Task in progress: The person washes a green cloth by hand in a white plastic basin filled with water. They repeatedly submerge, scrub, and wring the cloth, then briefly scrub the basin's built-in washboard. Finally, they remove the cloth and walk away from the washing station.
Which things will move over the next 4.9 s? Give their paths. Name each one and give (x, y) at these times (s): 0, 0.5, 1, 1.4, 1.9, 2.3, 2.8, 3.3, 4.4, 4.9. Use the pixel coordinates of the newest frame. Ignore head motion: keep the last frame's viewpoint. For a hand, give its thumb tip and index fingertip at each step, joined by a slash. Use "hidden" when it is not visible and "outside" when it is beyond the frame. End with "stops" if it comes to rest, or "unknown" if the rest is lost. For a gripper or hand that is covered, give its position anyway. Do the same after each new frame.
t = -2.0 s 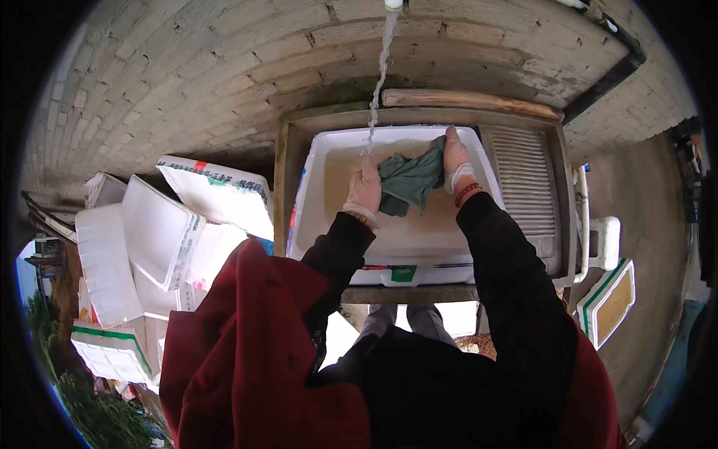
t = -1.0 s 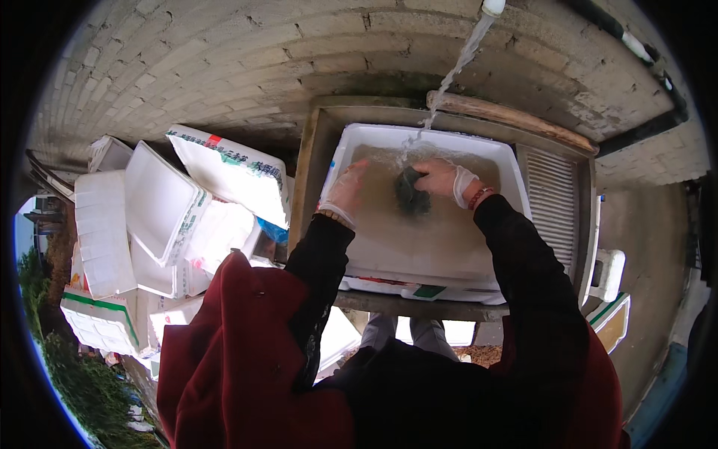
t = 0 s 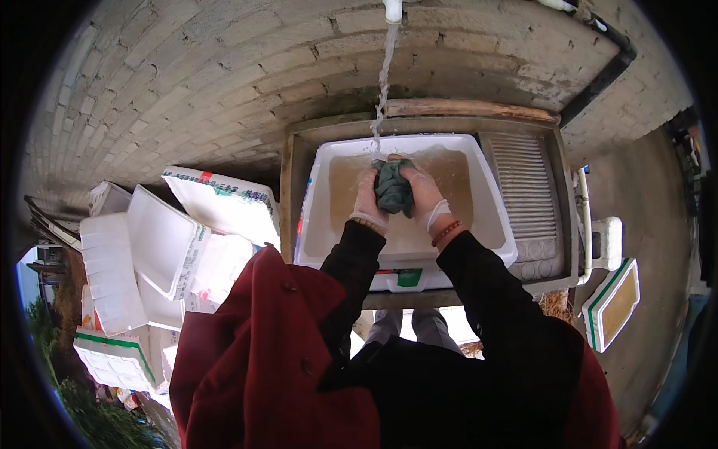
green cloth: (393, 186) (380, 182) (413, 192) (415, 188) (395, 181) (407, 190) (402, 203) stops
left hand: (372, 171)/(386, 165) (375, 174)/(393, 163) (400, 181)/(415, 175) (398, 180)/(418, 176) (379, 164)/(407, 167) (390, 176)/(409, 181) (350, 167)/(362, 166) (387, 56)/(363, 34) (398, 37)/(383, 24) (341, 156)/(341, 147)
right hand: (400, 165)/(389, 164) (389, 166)/(391, 157) (414, 157)/(408, 161) (412, 153)/(412, 148) (385, 176)/(391, 172) (420, 153)/(406, 167) (441, 77)/(450, 67) outside outside (422, 100)/(437, 86)

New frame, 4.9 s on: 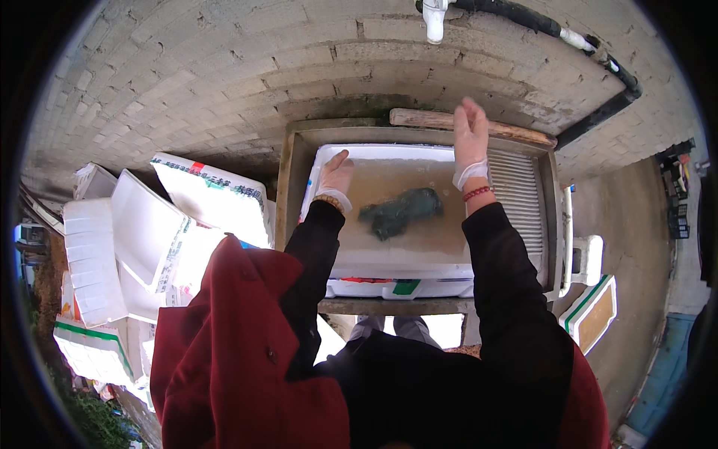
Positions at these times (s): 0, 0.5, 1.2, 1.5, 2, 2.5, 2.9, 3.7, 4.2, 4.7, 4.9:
green cloth: (401, 212) (392, 196) (403, 182) (396, 181) (411, 189) (381, 186) (394, 197) (400, 186) (411, 184) (395, 199) (396, 194)
left hand: (350, 160)/(350, 151) (362, 179)/(362, 178) (393, 181)/(401, 176) (374, 162)/(403, 168) (393, 170)/(412, 172) (346, 172)/(343, 176) (360, 171)/(358, 172) (389, 176)/(402, 171) (401, 176)/(418, 171) (386, 166)/(409, 169) (385, 173)/(406, 173)
right hand: (440, 117)/(455, 104) (390, 186)/(390, 176) (409, 153)/(411, 151) (389, 193)/(391, 182) (425, 155)/(413, 164) (410, 209)/(410, 192) (433, 198)/(427, 197) (397, 165)/(402, 152) (415, 149)/(411, 150) (391, 183)/(389, 181) (400, 167)/(395, 177)

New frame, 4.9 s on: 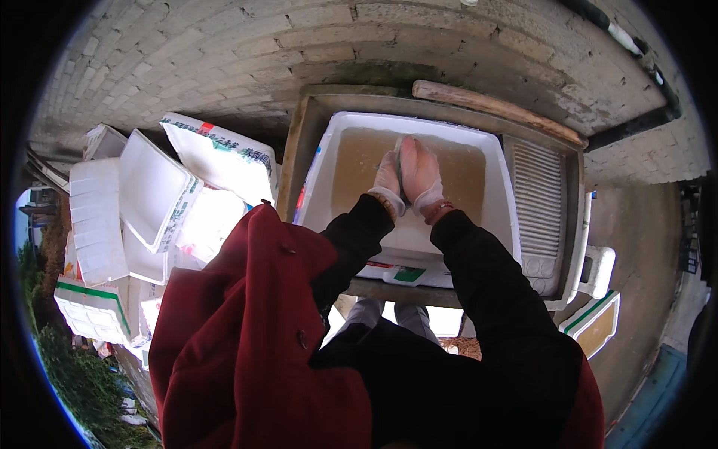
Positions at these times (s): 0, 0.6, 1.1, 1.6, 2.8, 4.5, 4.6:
green cloth: (401, 171) (392, 158) (406, 147) (400, 157) (405, 169) (418, 127) (417, 127)
left hand: (391, 146)/(415, 148) (342, 145)/(343, 147) (373, 134)/(383, 136) (379, 145)/(402, 142) (394, 145)/(422, 150) (372, 136)/(399, 135) (375, 136)/(404, 134)
right hand: (407, 141)/(402, 152) (424, 190)/(426, 174) (407, 128)/(404, 133) (388, 167)/(398, 148) (404, 151)/(405, 154) (459, 103)/(434, 98) (463, 105)/(437, 98)

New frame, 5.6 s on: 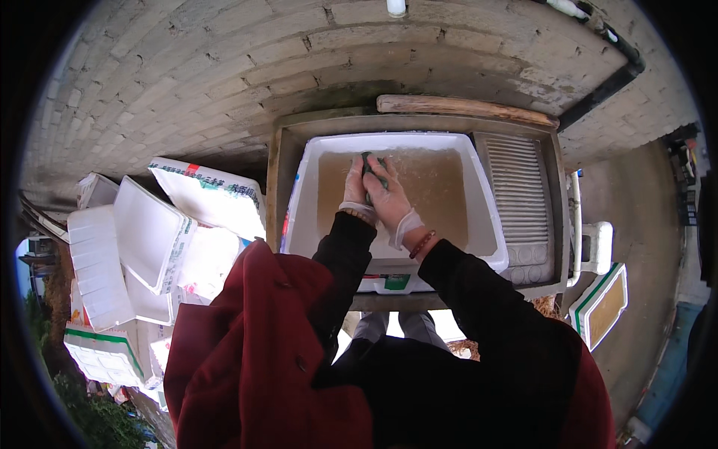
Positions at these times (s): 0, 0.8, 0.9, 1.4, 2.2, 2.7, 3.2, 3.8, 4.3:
green cloth: (372, 171) (388, 171) (393, 169) (391, 163) (367, 183) (369, 168) (371, 179) (380, 176) (384, 172)
left hand: (366, 162)/(381, 158) (370, 156)/(399, 157) (371, 157)/(401, 157) (344, 148)/(352, 156) (341, 169)/(355, 168) (352, 162)/(378, 154) (355, 170)/(370, 165) (360, 166)/(380, 162) (370, 162)/(388, 161)
right hand: (390, 149)/(385, 151) (379, 156)/(384, 158) (385, 150)/(386, 159) (440, 161)/(442, 159) (367, 167)/(367, 170) (362, 184)/(372, 175) (359, 177)/(360, 164) (378, 155)/(373, 150) (374, 160)/(378, 163)

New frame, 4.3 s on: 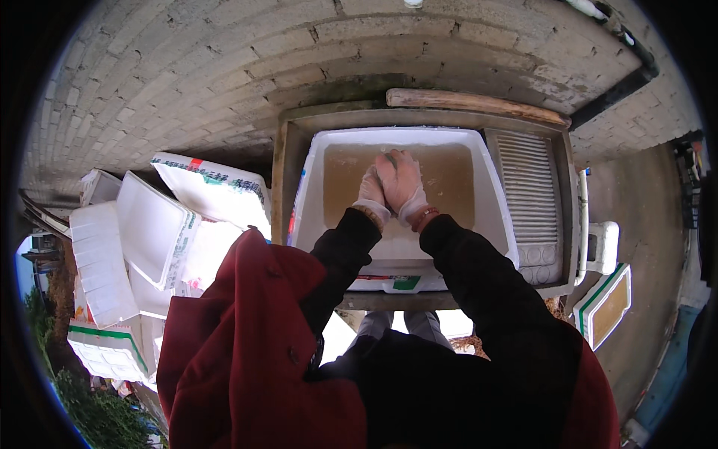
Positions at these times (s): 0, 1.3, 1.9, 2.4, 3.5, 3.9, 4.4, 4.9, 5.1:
green cloth: (389, 169) (399, 161) (408, 168) (421, 183) (413, 164) (394, 179) (411, 169) (396, 167) (405, 171)
left hand: (375, 159)/(392, 158) (365, 157)/(378, 154) (396, 172)/(403, 159) (400, 174)/(412, 166) (358, 162)/(365, 166) (352, 178)/(352, 170) (363, 161)/(374, 164) (382, 156)/(405, 153) (403, 166)/(413, 159)
right hand: (378, 158)/(383, 160) (407, 128)/(397, 133) (403, 151)/(408, 145) (412, 149)/(412, 153) (455, 134)/(444, 141) (413, 196)/(403, 181) (415, 158)/(410, 155) (397, 169)/(404, 166) (405, 144)/(412, 143)

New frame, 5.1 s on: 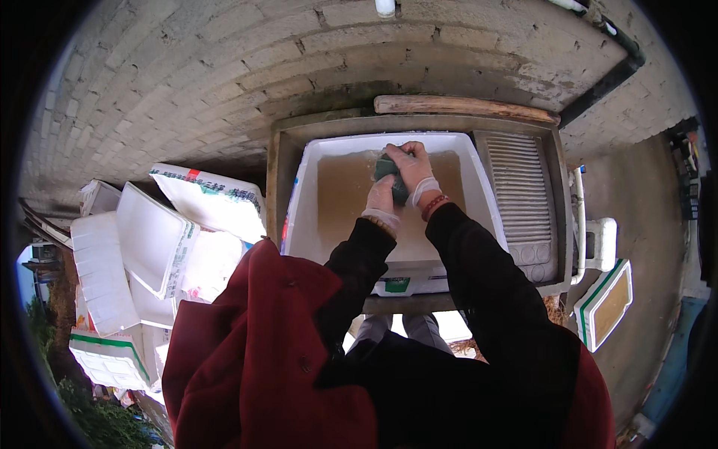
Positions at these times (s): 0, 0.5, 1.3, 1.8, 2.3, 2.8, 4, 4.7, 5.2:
green cloth: (392, 176) (393, 183) (393, 186) (405, 172) (413, 191) (374, 174) (383, 186) (400, 177) (384, 179)
left hand: (389, 171)/(398, 164) (379, 173)/(391, 166) (371, 164)/(393, 167) (317, 168)/(318, 171) (340, 172)/(348, 171) (355, 164)/(376, 158) (369, 163)/(394, 164) (350, 159)/(370, 163) (322, 166)/(326, 163)
right hand: (390, 150)/(397, 149) (392, 147)/(385, 145) (410, 140)/(399, 155) (425, 200)/(422, 181) (409, 180)/(416, 175) (361, 178)/(370, 167) (373, 173)/(379, 168) (432, 139)/(425, 156) (438, 194)/(434, 184)

